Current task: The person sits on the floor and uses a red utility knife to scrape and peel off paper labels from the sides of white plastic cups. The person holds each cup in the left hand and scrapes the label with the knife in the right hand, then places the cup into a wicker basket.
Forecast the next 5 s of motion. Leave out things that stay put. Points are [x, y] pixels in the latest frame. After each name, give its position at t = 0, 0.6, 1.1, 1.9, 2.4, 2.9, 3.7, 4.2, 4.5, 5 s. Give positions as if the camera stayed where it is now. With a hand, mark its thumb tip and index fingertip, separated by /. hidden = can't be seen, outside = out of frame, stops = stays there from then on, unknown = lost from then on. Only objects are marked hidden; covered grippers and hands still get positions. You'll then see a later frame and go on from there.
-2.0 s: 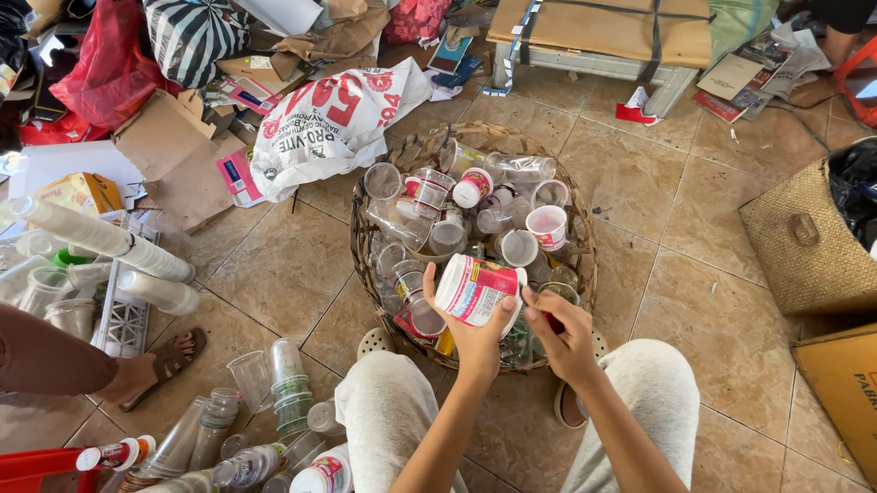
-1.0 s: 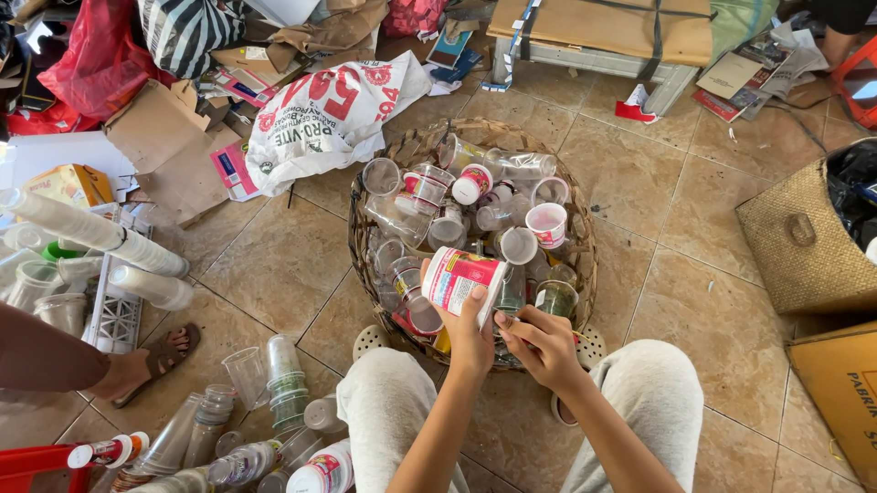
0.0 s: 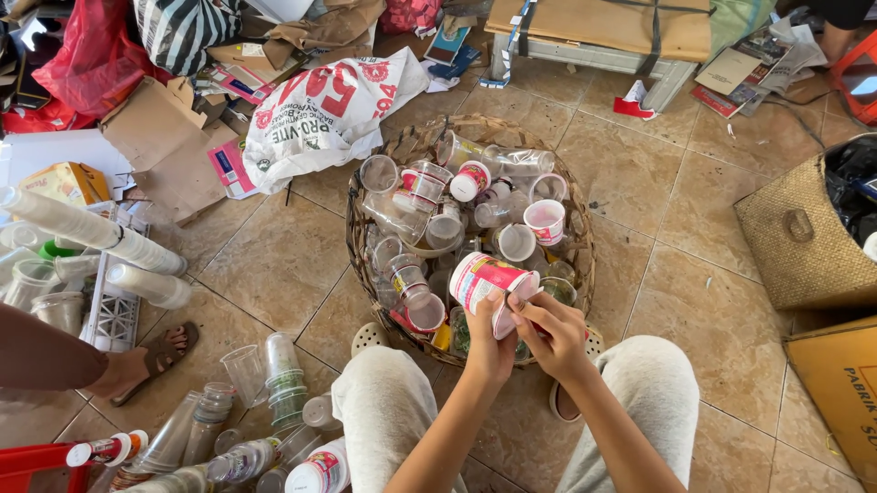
white plastic cup with pink label: [493, 289] [496, 289] [490, 288] [405, 265] [408, 267] [410, 268] [420, 267] [479, 285] [492, 291] [493, 290]
red utility knife: [540, 326] [538, 323] [540, 327] [570, 304] [574, 327] [536, 309] [548, 301] [544, 297] [541, 318] [538, 314]
left hand: [495, 292]/[483, 276] [488, 291]/[501, 276] [491, 286]/[486, 276] [376, 260]/[396, 250] [376, 256]/[399, 247] [379, 256]/[401, 250] [427, 267]/[399, 255] [453, 251]/[473, 262] [480, 259]/[495, 269] [487, 261]/[478, 269]
right hand: [512, 314]/[503, 302] [508, 308]/[500, 304] [515, 310]/[508, 309] [541, 305]/[546, 265] [540, 299]/[530, 289] [514, 303]/[517, 320] [522, 291]/[533, 294] [538, 295]/[531, 265] [521, 307]/[509, 271] [521, 309]/[509, 273]

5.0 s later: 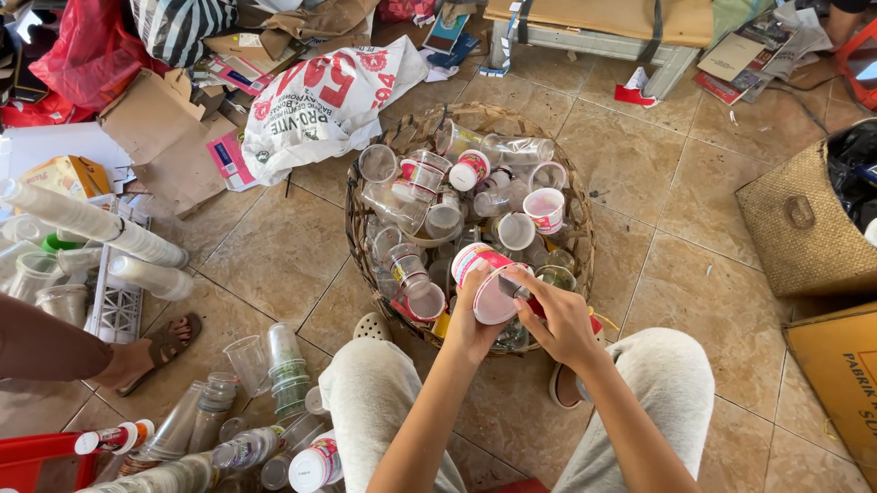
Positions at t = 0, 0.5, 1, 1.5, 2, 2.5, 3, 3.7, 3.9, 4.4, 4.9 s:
white plastic cup with pink label: [492, 281] [493, 281] [491, 281] [492, 281] [492, 282] [493, 283] [487, 280] [437, 263] [439, 265] [442, 263] [467, 271]
red utility knife: [536, 304] [538, 306] [547, 301] [539, 302] [540, 303] [544, 302] [542, 306] [552, 294] [551, 292] [553, 290] [540, 298]
left hand: [485, 251]/[477, 260] [485, 256]/[471, 264] [487, 259]/[468, 270] [487, 258]/[468, 268] [491, 257]/[471, 265] [490, 260]/[471, 270] [475, 252]/[464, 263] [452, 254]/[396, 251] [451, 253]/[402, 251] [447, 251]/[413, 253] [447, 245]/[460, 248]
right hand: [519, 299]/[507, 263] [519, 296]/[501, 267] [531, 289]/[514, 257] [524, 300]/[512, 262] [524, 298]/[510, 263] [527, 291]/[510, 260] [525, 298]/[506, 268] [523, 296]/[526, 290] [526, 290]/[529, 292] [521, 287]/[531, 276] [522, 288]/[514, 263]

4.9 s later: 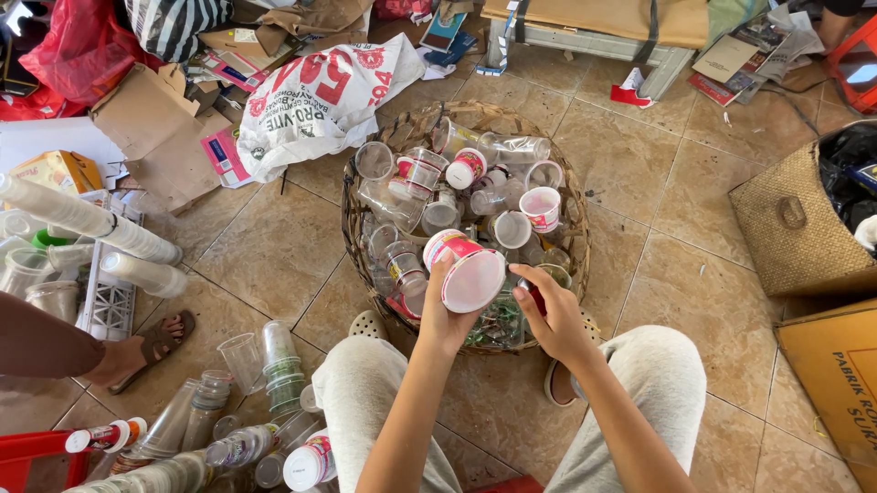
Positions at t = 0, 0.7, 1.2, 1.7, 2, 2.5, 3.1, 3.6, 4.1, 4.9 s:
white plastic cup with pink label: [465, 270] [479, 276] [486, 279] [487, 276] [481, 275] [465, 274] [466, 290] [472, 283] [468, 290] [480, 295]
red utility knife: [537, 297] [544, 300] [553, 295] [524, 311] [526, 309] [539, 316] [549, 324] [548, 318] [549, 310] [554, 322]
left hand: [445, 243]/[458, 247] [463, 252]/[483, 262] [493, 271]/[471, 259] [487, 266]/[467, 259] [483, 266]/[459, 261] [489, 282]/[404, 255] [509, 295]/[401, 269] [507, 301]/[409, 260] [514, 311]/[430, 249] [525, 311]/[416, 263]
right hand: [520, 287]/[512, 262] [521, 288]/[511, 266] [532, 283]/[520, 260] [501, 304]/[489, 281] [510, 292]/[501, 267] [522, 301]/[513, 279] [531, 316]/[518, 299] [535, 296]/[526, 272] [533, 310]/[523, 293] [541, 309]/[528, 301]

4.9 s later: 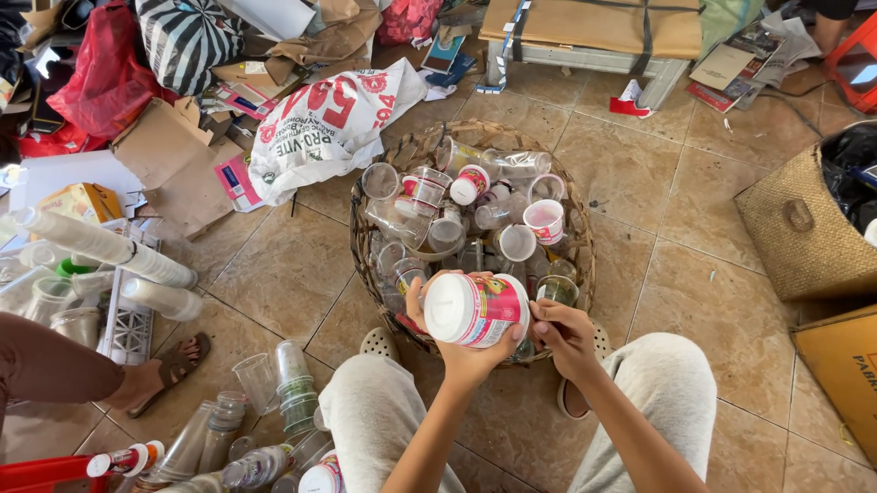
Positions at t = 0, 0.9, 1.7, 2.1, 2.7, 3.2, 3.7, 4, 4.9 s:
red utility knife: [552, 334] [550, 335] [542, 335] [540, 345] [540, 350] [544, 350] [545, 347] stops
left hand: [520, 324]/[412, 280] [519, 329]/[414, 276] [512, 333]/[401, 279] [510, 327]/[415, 271] [512, 332]/[408, 276] [512, 332]/[410, 273] [514, 344]/[419, 273] [507, 342]/[413, 270] [510, 349]/[427, 271]

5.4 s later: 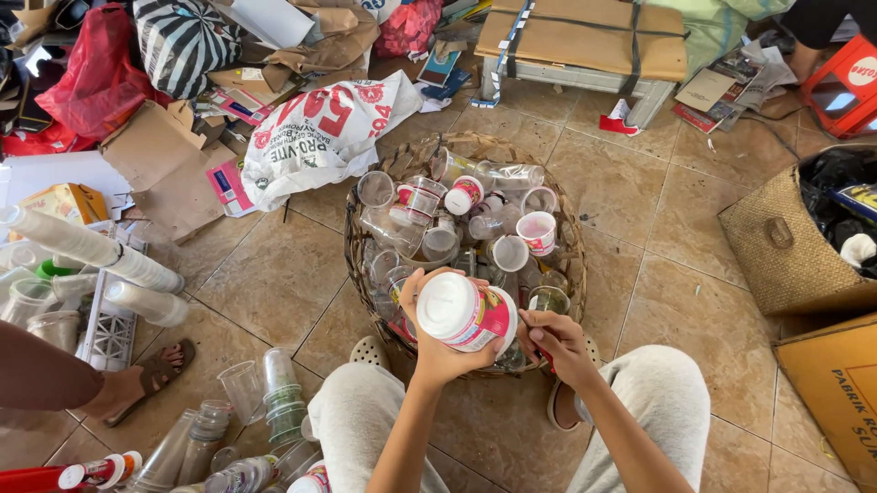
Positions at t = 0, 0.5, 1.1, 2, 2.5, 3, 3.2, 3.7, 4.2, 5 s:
white plastic cup with pink label: [467, 314] [479, 317] [423, 291] [458, 289] [471, 290] [454, 296] [457, 298] [466, 303] [478, 303] [490, 306]
red utility knife: [544, 352] [546, 348] [527, 321] [544, 311] [514, 333] [534, 326] [534, 327] [542, 326] [550, 322] [529, 337]
left hand: [506, 343]/[421, 270] [515, 354]/[436, 273] [442, 282]/[396, 286] [431, 269]/[456, 269] [443, 272]/[471, 272] [414, 279]/[454, 279] [415, 277]/[457, 277] [435, 284]/[466, 288] [457, 297]/[453, 281] [498, 324]/[477, 307]
right hand: [535, 326]/[519, 312] [538, 317]/[522, 303] [508, 315]/[496, 305] [525, 299]/[526, 285] [495, 328]/[486, 308] [513, 314]/[503, 296] [513, 315]/[501, 298] [518, 310]/[509, 295] [533, 308]/[527, 290] [511, 341]/[502, 333]

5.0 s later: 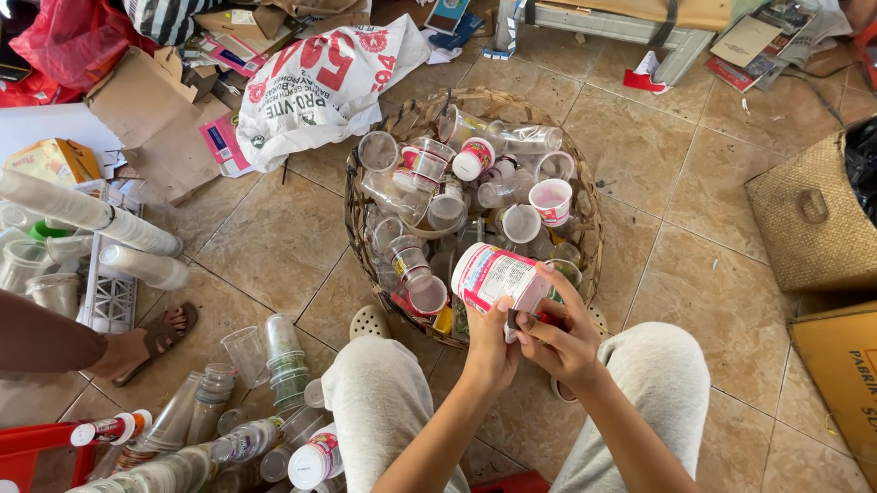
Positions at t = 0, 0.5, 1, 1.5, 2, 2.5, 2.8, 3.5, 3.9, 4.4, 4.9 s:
red utility knife: [543, 319] [541, 315] [536, 314] [538, 314] [539, 313] [552, 289] [540, 310] [552, 307] [552, 310] [547, 306] [568, 302]
left hand: [508, 302]/[487, 282] [513, 300]/[482, 280] [505, 285]/[463, 265] [508, 288]/[470, 270] [488, 285]/[480, 272] [506, 288]/[484, 274] [495, 281]/[479, 264] [498, 282]/[467, 266] [505, 284]/[470, 265] [514, 284]/[472, 266] [515, 291]/[460, 259]
right hand: [522, 323]/[513, 315] [524, 318]/[514, 308] [525, 316]/[509, 308] [524, 310]/[508, 298] [516, 310]/[501, 303] [536, 291]/[528, 282] [525, 304]/[512, 297] [532, 294]/[522, 281] [531, 294]/[520, 280] [530, 292]/[521, 276] [548, 287]/[539, 278]

